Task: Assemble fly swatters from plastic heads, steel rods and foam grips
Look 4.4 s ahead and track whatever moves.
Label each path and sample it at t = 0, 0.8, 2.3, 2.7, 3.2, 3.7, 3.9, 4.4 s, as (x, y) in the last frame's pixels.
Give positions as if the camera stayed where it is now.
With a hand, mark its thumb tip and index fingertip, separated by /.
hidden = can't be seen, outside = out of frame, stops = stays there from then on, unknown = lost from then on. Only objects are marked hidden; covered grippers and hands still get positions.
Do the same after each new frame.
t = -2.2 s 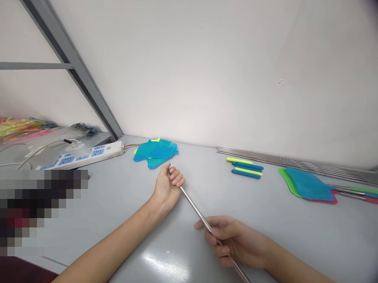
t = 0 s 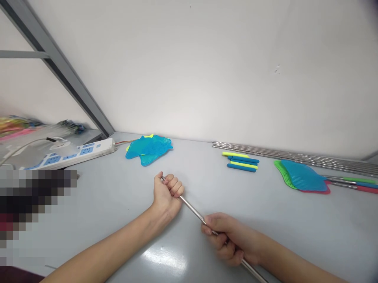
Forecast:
telescopic steel rod: (209, 226) (209, 230) (212, 231) (214, 233) (214, 236) (211, 232) (212, 229) (203, 221)
left hand: (166, 172)/(165, 185) (165, 174)/(166, 188) (171, 181)/(171, 197) (173, 184)/(175, 201) (177, 189)/(182, 208) (185, 178)/(185, 194) (181, 174)/(179, 188) (162, 160)/(158, 168)
right hand: (208, 220)/(212, 232) (207, 221)/(211, 236) (206, 219)/(207, 234) (206, 217)/(207, 232) (205, 216)/(207, 232) (205, 213)/(203, 227) (205, 212)/(198, 223) (205, 213)/(199, 227)

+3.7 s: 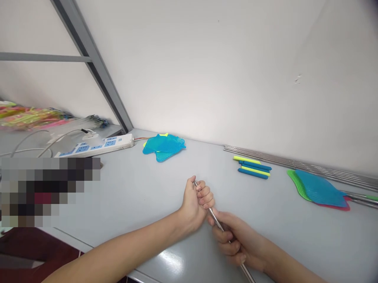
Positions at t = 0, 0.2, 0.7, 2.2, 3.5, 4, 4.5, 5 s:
telescopic steel rod: (222, 230) (222, 227) (214, 218) (213, 219) (215, 223) (215, 220) (213, 216) (212, 217)
left hand: (199, 176)/(198, 191) (195, 172)/(192, 184) (177, 157)/(173, 164) (177, 161)/(171, 171) (184, 170)/(178, 181) (187, 166)/(182, 173) (180, 155)/(175, 162) (177, 152)/(171, 162)
right hand: (216, 211)/(214, 224) (217, 210)/(210, 219) (216, 211)/(211, 223) (219, 217)/(225, 237) (218, 217)/(223, 237) stops

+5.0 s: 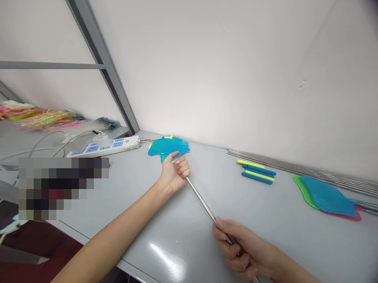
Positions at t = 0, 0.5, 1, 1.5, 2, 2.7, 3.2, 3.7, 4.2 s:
telescopic steel rod: (214, 219) (216, 225) (218, 227) (219, 228) (218, 221) (222, 226) stops
left hand: (181, 154)/(175, 163) (187, 163)/(182, 168) (190, 167)/(185, 172) (192, 170)/(186, 177) (192, 162)/(190, 168) (196, 170)/(206, 176) (197, 170)/(210, 180) (199, 173)/(209, 182) (197, 173)/(208, 182)

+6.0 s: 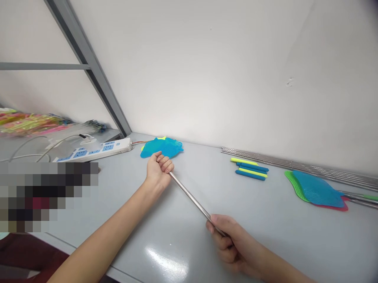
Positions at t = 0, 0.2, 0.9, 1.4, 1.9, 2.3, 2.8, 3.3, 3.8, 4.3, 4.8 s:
telescopic steel rod: (195, 202) (196, 205) (199, 209) (202, 215) (202, 213) (204, 210) (202, 208) (197, 204) (197, 209) (203, 216) (203, 212)
left hand: (164, 152)/(157, 162) (164, 154)/(158, 164) (174, 164)/(169, 173) (182, 174)/(177, 185) (185, 176)/(179, 187) (187, 171)/(182, 180) (181, 161)/(179, 163) (177, 159)/(172, 164) (178, 168)/(174, 175) (187, 178)/(182, 186) (188, 175)/(184, 182)
right hand: (215, 216)/(215, 232) (215, 216)/(215, 234) (215, 217)/(214, 234) (215, 217)/(211, 235) (215, 217)/(211, 232) (215, 216)/(210, 229) (214, 217)/(208, 231) (213, 220)/(208, 233) (213, 222)/(210, 234) (213, 225)/(209, 234) (213, 220)/(209, 230)

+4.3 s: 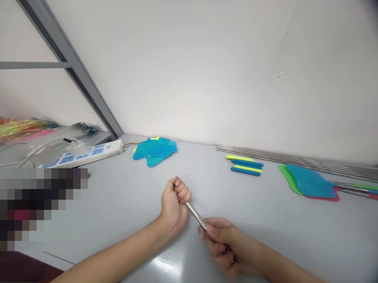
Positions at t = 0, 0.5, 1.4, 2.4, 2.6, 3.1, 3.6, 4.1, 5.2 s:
telescopic steel rod: (198, 218) (198, 213) (200, 210) (194, 209) (196, 213) (197, 216) (203, 214) (205, 209) (208, 206)
left hand: (181, 179)/(176, 188) (182, 176)/(178, 183) (181, 172)/(181, 177) (177, 167)/(175, 172) (179, 173)/(176, 176) (182, 179)/(179, 182) (183, 172)/(183, 175) (189, 173)/(199, 174) (190, 169)/(201, 177)
right hand: (208, 226)/(204, 236) (209, 221)/(205, 231) (210, 217)/(204, 227) (209, 221)/(203, 234) (208, 222)/(203, 236) (208, 222)/(203, 235) (210, 217)/(202, 226) (212, 212)/(204, 221) (215, 205)/(204, 208)

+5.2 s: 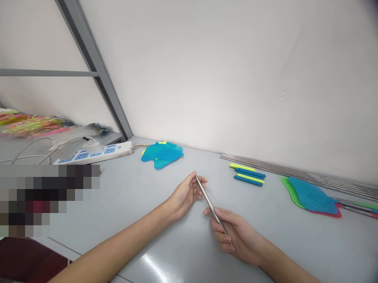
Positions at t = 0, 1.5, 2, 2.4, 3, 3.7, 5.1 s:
telescopic steel rod: (212, 210) hidden (218, 197) (218, 197) (221, 192) (235, 172) (242, 170)
blue plastic swatter head: (166, 152) (168, 152) (169, 152) (169, 151) (173, 156) (192, 173) (198, 179)
left hand: (196, 173)/(206, 181) (174, 161)/(169, 153) (177, 162)/(170, 158) (169, 155)/(169, 153) (169, 147)/(168, 148) (185, 159)/(188, 160) (189, 164)/(194, 167)

